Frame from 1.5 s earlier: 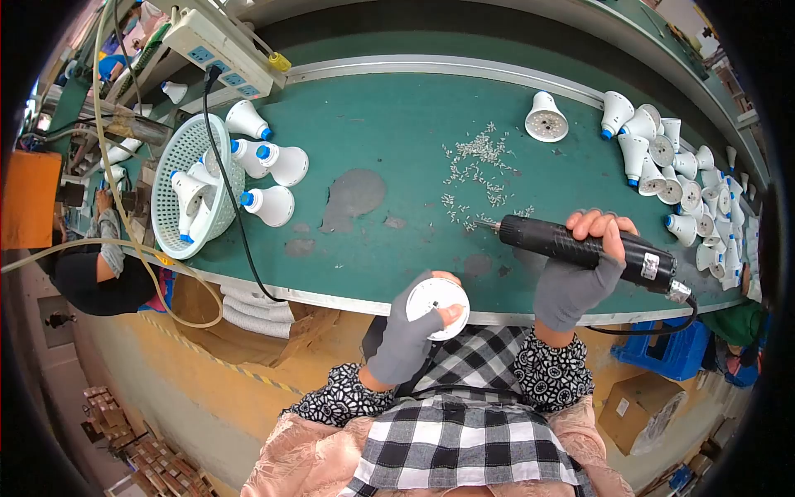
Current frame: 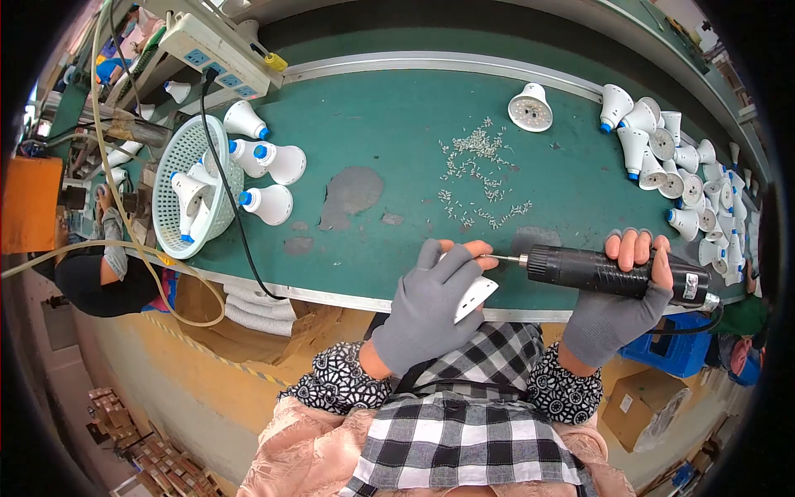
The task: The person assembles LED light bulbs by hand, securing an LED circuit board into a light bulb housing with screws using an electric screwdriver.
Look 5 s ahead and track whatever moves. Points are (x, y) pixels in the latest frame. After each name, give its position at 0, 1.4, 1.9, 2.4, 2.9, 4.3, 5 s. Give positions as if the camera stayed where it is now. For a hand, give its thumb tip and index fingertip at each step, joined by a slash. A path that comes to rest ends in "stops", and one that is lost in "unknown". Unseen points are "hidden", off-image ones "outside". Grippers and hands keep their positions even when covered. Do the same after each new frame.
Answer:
black electric screwdriver: (609, 273) (599, 364) (597, 361) (602, 362) (571, 262) (640, 294) (563, 204)
white LED bulb housing with blue base: (467, 291) (452, 288) (458, 291) (464, 294) (468, 294) (425, 278) (425, 280)
left hand: (477, 298)/(493, 266) (473, 288)/(462, 261) (473, 290)/(464, 265) (482, 292)/(471, 269) (470, 246)/(479, 259) (443, 279)/(448, 254) (446, 281)/(445, 260)
right hand: (665, 256)/(660, 247) (639, 393)/(659, 361) (624, 384)/(654, 358) (591, 379)/(634, 357) (548, 295)/(548, 222) (652, 272)/(663, 265) (587, 177)/(587, 171)

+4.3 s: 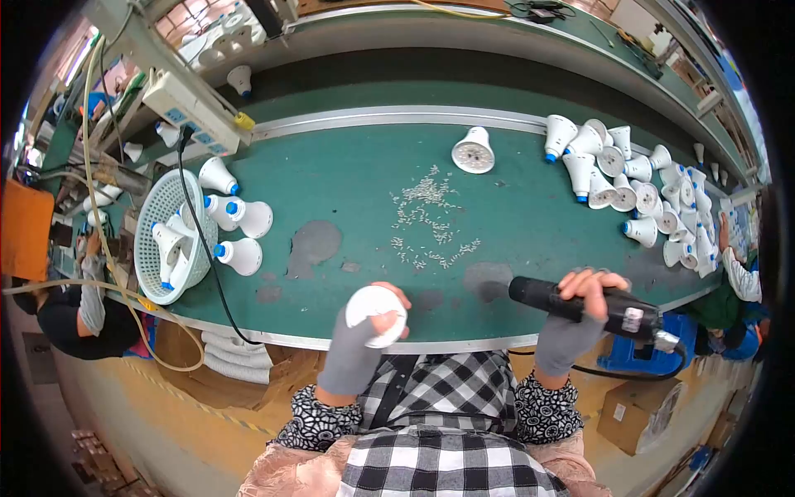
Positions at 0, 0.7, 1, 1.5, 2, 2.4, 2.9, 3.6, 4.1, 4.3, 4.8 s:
black electric screwdriver: (584, 307) (497, 238) (506, 242) (555, 283) (573, 313) (577, 319) (602, 326) (648, 338) (636, 327) (633, 323) (627, 324)
white LED bulb housing with blue base: (376, 316) (380, 319) (382, 319) (416, 336) (426, 358) (433, 364) (440, 371) (447, 369) (431, 326) stops
left hand: (391, 316)/(397, 294) (397, 318)/(397, 300) (399, 321)/(400, 299) (431, 341)/(435, 310) (440, 361)/(453, 331) (445, 366)/(461, 338) (455, 374)/(465, 342) (470, 370)/(463, 334) (428, 334)/(438, 303) (435, 334)/(442, 292) (416, 311)/(446, 297)
right hand: (593, 285)/(605, 276) (516, 210)/(517, 205) (532, 212)/(528, 213) (605, 249)/(595, 249) (625, 282)/(616, 283) (629, 289)/(620, 285) (614, 301)/(617, 292) (664, 322)/(664, 315) (651, 307)/(650, 300) stops

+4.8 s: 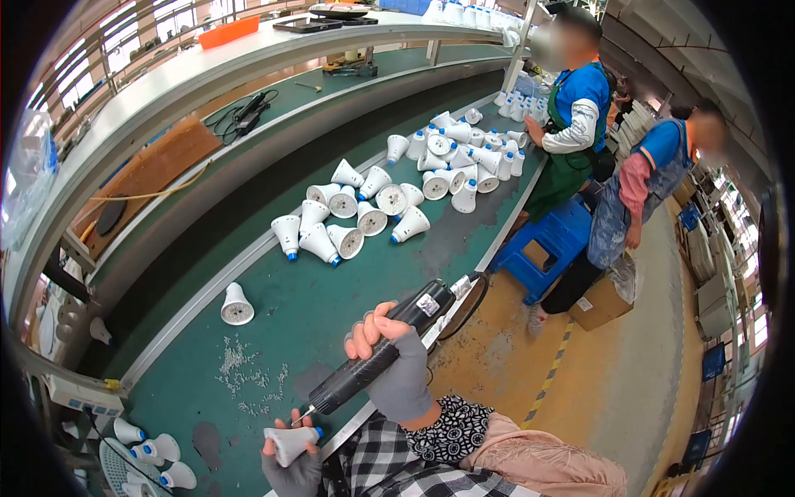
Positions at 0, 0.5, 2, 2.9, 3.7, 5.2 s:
black electric screwdriver: (380, 348) (372, 356) (352, 427) (344, 448) (333, 449) (259, 377)
white LED bulb housing with blue base: (291, 444) (294, 446) (287, 454) (301, 455) (307, 456) (267, 461)
left hand: (269, 444)/(284, 420) (261, 445)/(291, 425) (283, 449)/(285, 433) (308, 449)/(295, 442) (315, 450)/(297, 440) (272, 458)/(273, 445)
right hand: (381, 319)/(382, 313) (373, 325)/(372, 322) (375, 408)/(367, 392) (356, 450)/(369, 412) (339, 450)/(349, 427) (247, 356)/(250, 345)

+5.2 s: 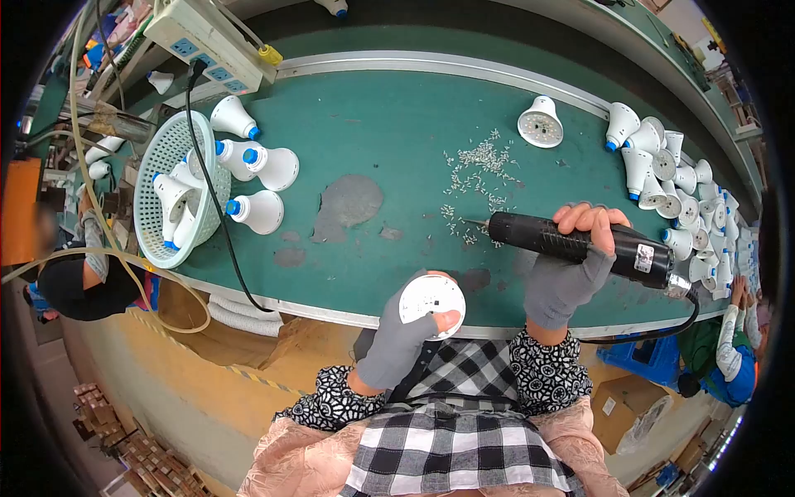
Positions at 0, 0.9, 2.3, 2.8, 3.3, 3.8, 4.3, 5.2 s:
black electric screwdriver: (578, 246) (612, 302) (628, 311) (634, 312) (636, 306) (620, 380) stops
white LED bulb housing with blue base: (431, 306) (460, 315) (466, 316) (464, 319) (454, 308) (452, 301) (455, 304) (459, 308)
left hand: (451, 315)/(452, 292) (473, 335)/(485, 297) (489, 332)/(514, 298) (485, 333)/(516, 299) (486, 323)/(498, 286) (491, 321)/(483, 287) stops
right hand: (604, 221)/(605, 210) (668, 287)/(659, 282) (679, 298)/(672, 294) (680, 300)/(676, 286) (685, 296)/(680, 286) (660, 395)/(670, 373) (653, 400)/(667, 373) (644, 404)/(666, 372)

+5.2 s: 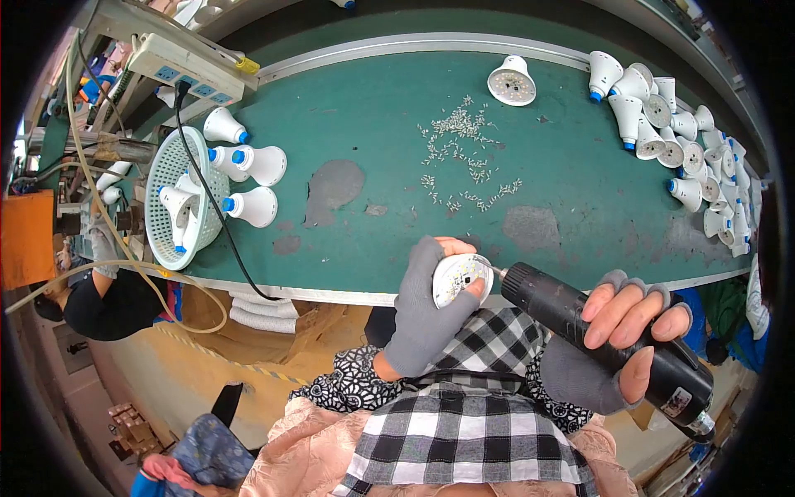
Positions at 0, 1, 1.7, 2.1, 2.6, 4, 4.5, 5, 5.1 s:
black electric screwdriver: (605, 339) (644, 266) (598, 270) (609, 261) (611, 266) (592, 331) (618, 324) (585, 318) (585, 317)
white LED bulb housing with blue base: (462, 281) (457, 272) (486, 11) outside stops
white LED bulb housing with blue base: (344, 2) (344, 2) (344, 2) outside hidden (635, 402) (592, 369) (576, 347) (581, 344)
left hand: (478, 284)/(468, 255) (399, 230)/(460, 220) (485, 63)/(470, 19) outside (328, 1)/outside (573, 367)/(572, 288) (559, 342)/(549, 263) (548, 339)/(554, 269) (554, 333)/(555, 269)
right hand: (644, 365)/(671, 326) (700, 248)/(693, 230) (610, 256)/(605, 243) (613, 256)/(609, 247) (611, 254)/(600, 245) (581, 331)/(578, 278) (605, 313)/(608, 269) (566, 313)/(569, 269) (567, 316)/(567, 274)

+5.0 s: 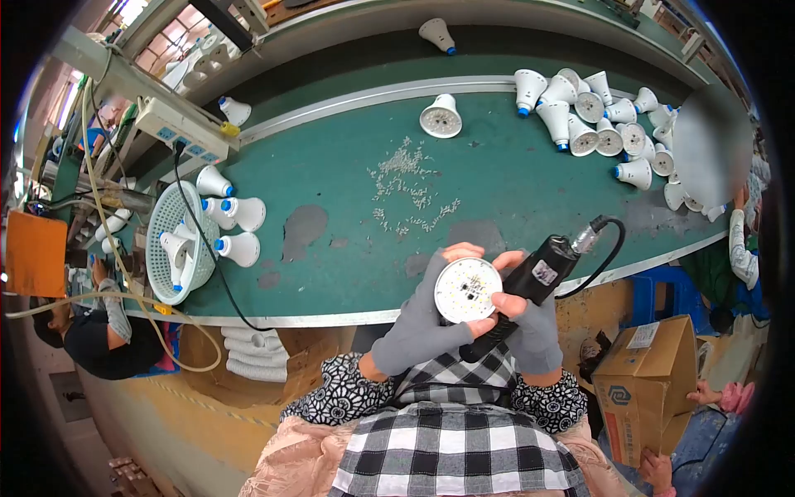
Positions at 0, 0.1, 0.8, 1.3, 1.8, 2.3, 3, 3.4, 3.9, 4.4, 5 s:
black electric screwdriver: (522, 296) (521, 295) (528, 232) (498, 224) (504, 226) (536, 230) (546, 252) (546, 253) (549, 251) (552, 250) (555, 304)
white LED bulb housing with blue base: (468, 291) (470, 288) (392, 305) (388, 310) (394, 316) (415, 315) (420, 322) (421, 324) (424, 323) (426, 328) (422, 306)
left hand: (487, 320)/(477, 257) (482, 307)/(479, 257) (395, 294)/(404, 285) (393, 300)/(392, 276) (397, 308)/(399, 289) (415, 312)/(428, 283) (429, 318)/(440, 287) (431, 320)/(442, 290) (432, 321)/(446, 289) (435, 329)/(450, 301) (433, 296)/(430, 276)
right hand: (497, 293)/(498, 258) (499, 295)/(496, 262) (554, 208)/(558, 196) (512, 196)/(516, 193) (520, 195)/(521, 197) (568, 191)/(562, 193) (588, 215)/(581, 211) (588, 217)/(579, 212) unknown

